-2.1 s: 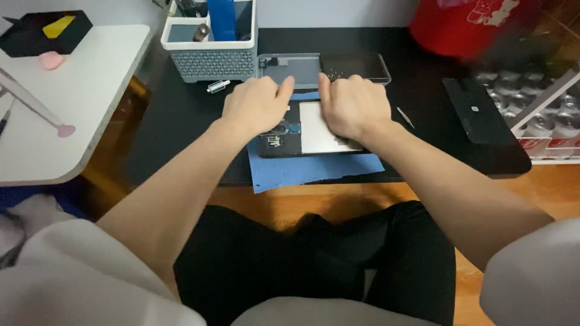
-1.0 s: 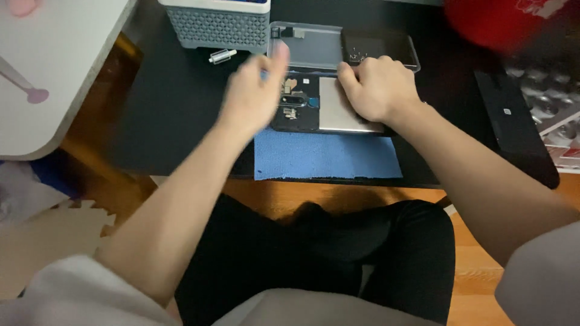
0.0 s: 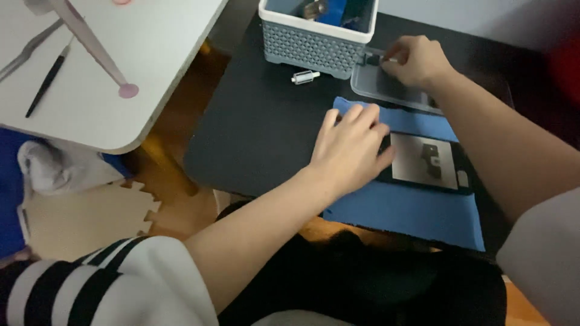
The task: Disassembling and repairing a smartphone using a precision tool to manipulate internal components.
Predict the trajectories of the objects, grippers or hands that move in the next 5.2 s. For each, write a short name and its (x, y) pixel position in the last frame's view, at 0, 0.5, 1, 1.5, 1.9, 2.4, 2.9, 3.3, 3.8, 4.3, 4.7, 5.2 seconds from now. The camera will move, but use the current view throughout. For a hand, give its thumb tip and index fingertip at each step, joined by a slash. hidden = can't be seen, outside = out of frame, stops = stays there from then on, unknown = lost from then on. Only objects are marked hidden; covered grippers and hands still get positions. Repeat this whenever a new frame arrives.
small silver metal plate: (385, 62) (390, 60) (409, 139) (365, 161) (363, 158) (380, 152) (372, 157) (361, 159) (367, 161) stops
thin silver precision screwdriver: (525, 180) (525, 180) (525, 180) (525, 180) (525, 180) (525, 180) (525, 180) (525, 180) (525, 180) (527, 171) (529, 163) (532, 151)
left hand: (392, 147)/(380, 136) (394, 147)/(379, 135) (374, 130)/(379, 129) (349, 129)/(374, 115) (351, 133)/(374, 116) (353, 130)/(371, 121) (349, 131)/(365, 126) (347, 134)/(370, 123) (358, 145)/(378, 121) (362, 152)/(380, 129) (435, 90)/(438, 94) (445, 97)/(445, 99)
right hand: (384, 65)/(388, 60) (388, 61)/(397, 54) (410, 135)/(412, 135) (373, 148)/(371, 159) (367, 150)/(371, 156) (384, 141)/(387, 147) (376, 152)/(364, 134) (362, 150)/(357, 148) (385, 136)/(386, 139) (516, 164)/(533, 175) (504, 139)/(510, 144) (510, 144)/(504, 142)

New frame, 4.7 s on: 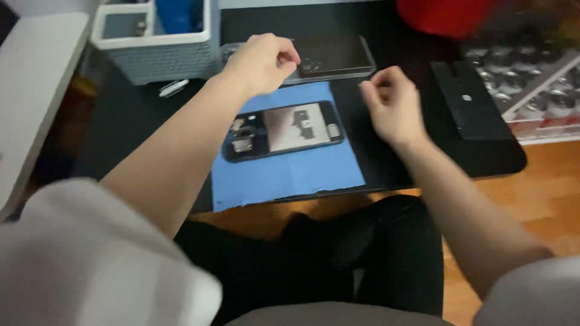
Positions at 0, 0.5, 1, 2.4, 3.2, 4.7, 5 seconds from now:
thin silver precision screwdriver: (375, 99) (370, 89) (389, 75) (279, 99) (277, 116) (243, 135) (246, 130)
left hand: (291, 62)/(298, 65) (314, 65)/(315, 67) (315, 35)/(319, 42) (265, 100)/(278, 96) (258, 117)/(261, 114) (240, 137)/(234, 108) (239, 138)/(235, 112)
right hand: (364, 85)/(369, 88) (362, 88)/(359, 88) (388, 73)/(376, 87) (286, 82)/(280, 95) (290, 99)/(275, 110) (243, 126)/(246, 137) (246, 128)/(251, 139)

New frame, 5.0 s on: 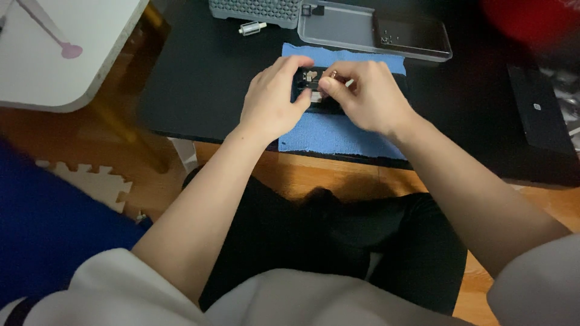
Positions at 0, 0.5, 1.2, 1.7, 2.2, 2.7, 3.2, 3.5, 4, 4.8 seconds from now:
left hand: (308, 91)/(311, 64) (308, 90)/(314, 70) (330, 92)/(319, 77) (323, 90)/(323, 96) (327, 86)/(331, 78) (319, 95)/(324, 75) (321, 85)/(328, 84) (317, 85)/(320, 99) (314, 92)/(329, 74) (313, 94)/(326, 80)
right hand: (324, 80)/(323, 94) (320, 80)/(326, 95) (305, 72)/(343, 94) (322, 77)/(323, 76) (311, 71)/(329, 80) (317, 76)/(329, 79) (321, 77)/(319, 68) (324, 78)/(326, 79) (332, 77)/(331, 78) (325, 81)/(324, 80)

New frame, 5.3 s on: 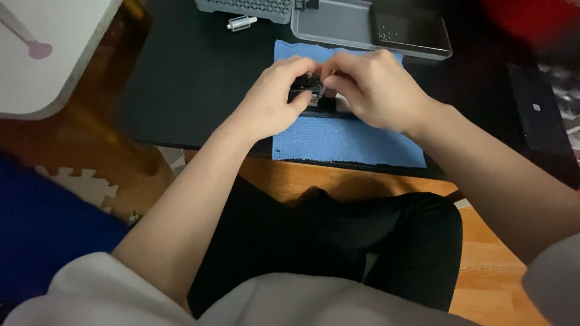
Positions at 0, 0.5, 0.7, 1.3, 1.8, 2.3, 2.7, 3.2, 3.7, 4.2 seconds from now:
thin silver precision screwdriver: (324, 85) (322, 88) (319, 86) (437, 54) (446, 84) (456, 79) (370, 58) (325, 69) (323, 71) (321, 72)
left hand: (310, 92)/(322, 80) (308, 93)/(324, 80) (309, 95)/(323, 78) (337, 47)/(340, 55) (387, 32)/(383, 34) (413, 21)/(412, 25) (323, 76)/(325, 70) (301, 79)/(298, 55) (300, 82)/(285, 41) (302, 88)/(288, 47)
right hand: (329, 77)/(325, 82) (324, 84)/(326, 84) (316, 82)/(323, 84) (439, 38)/(433, 62) (459, 65)/(450, 89) (470, 67)/(461, 78) (384, 43)/(367, 57) (333, 56)/(325, 64) (331, 56)/(325, 64) (325, 51)/(318, 69)

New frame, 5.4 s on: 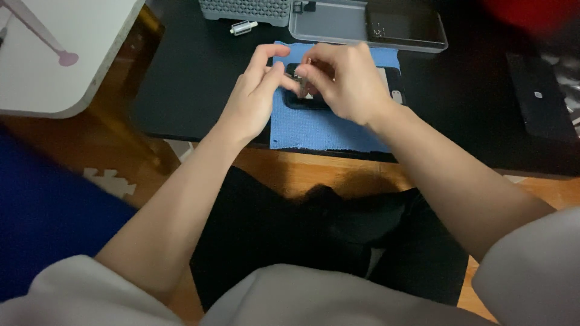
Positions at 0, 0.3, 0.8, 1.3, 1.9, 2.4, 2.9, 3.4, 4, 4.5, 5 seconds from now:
thin silver precision screwdriver: (305, 74) (304, 77) (302, 78) (302, 78) (311, 65) (302, 78) (304, 79) (305, 80) (309, 72) (345, 70) (346, 71)
left hand: (278, 65)/(291, 54) (273, 60)/(287, 57) (268, 60)/(282, 51) (290, 100)/(297, 75) (307, 87)/(302, 45) (306, 97)/(302, 45) (277, 90)/(296, 60) (280, 91)/(297, 61) (295, 97)/(300, 69) (288, 96)/(312, 82) (295, 99)/(316, 77)
right hand: (298, 67)/(304, 77) (295, 73)/(304, 80) (297, 75)/(302, 78) (293, 74)/(314, 91) (290, 79)/(293, 65) (295, 80)/(303, 88) (296, 76)/(301, 84) (300, 72)/(315, 79) (315, 69)/(304, 74) (347, 67)/(339, 72) (347, 70)/(339, 74)

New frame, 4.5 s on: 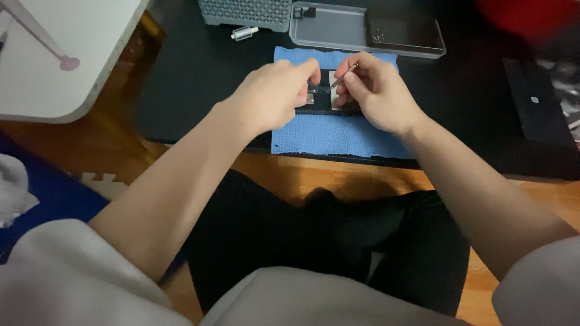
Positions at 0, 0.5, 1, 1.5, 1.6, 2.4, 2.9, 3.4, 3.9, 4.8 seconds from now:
thin silver precision screwdriver: (344, 76) (346, 77) (427, 61) (450, 75) (450, 76) (449, 78) (450, 76) (451, 76) (451, 77) (347, 68)
left hand: (288, 101)/(312, 87) (295, 104)/(316, 82) (339, 50)/(366, 33) (387, 29)/(394, 23) (381, 28)/(386, 25) (379, 27)/(380, 37) (373, 36)/(376, 41) (374, 40)/(375, 43) (374, 34)/(374, 36) (324, 93)/(320, 66)
right hand: (347, 73)/(338, 78) (347, 76)/(339, 79) (430, 52)/(425, 58) (453, 67)/(447, 75) (454, 67)/(446, 76) (451, 70)/(446, 79) (452, 69)/(447, 77) (452, 69)/(446, 78) (452, 70)/(447, 78) (351, 58)/(348, 67)

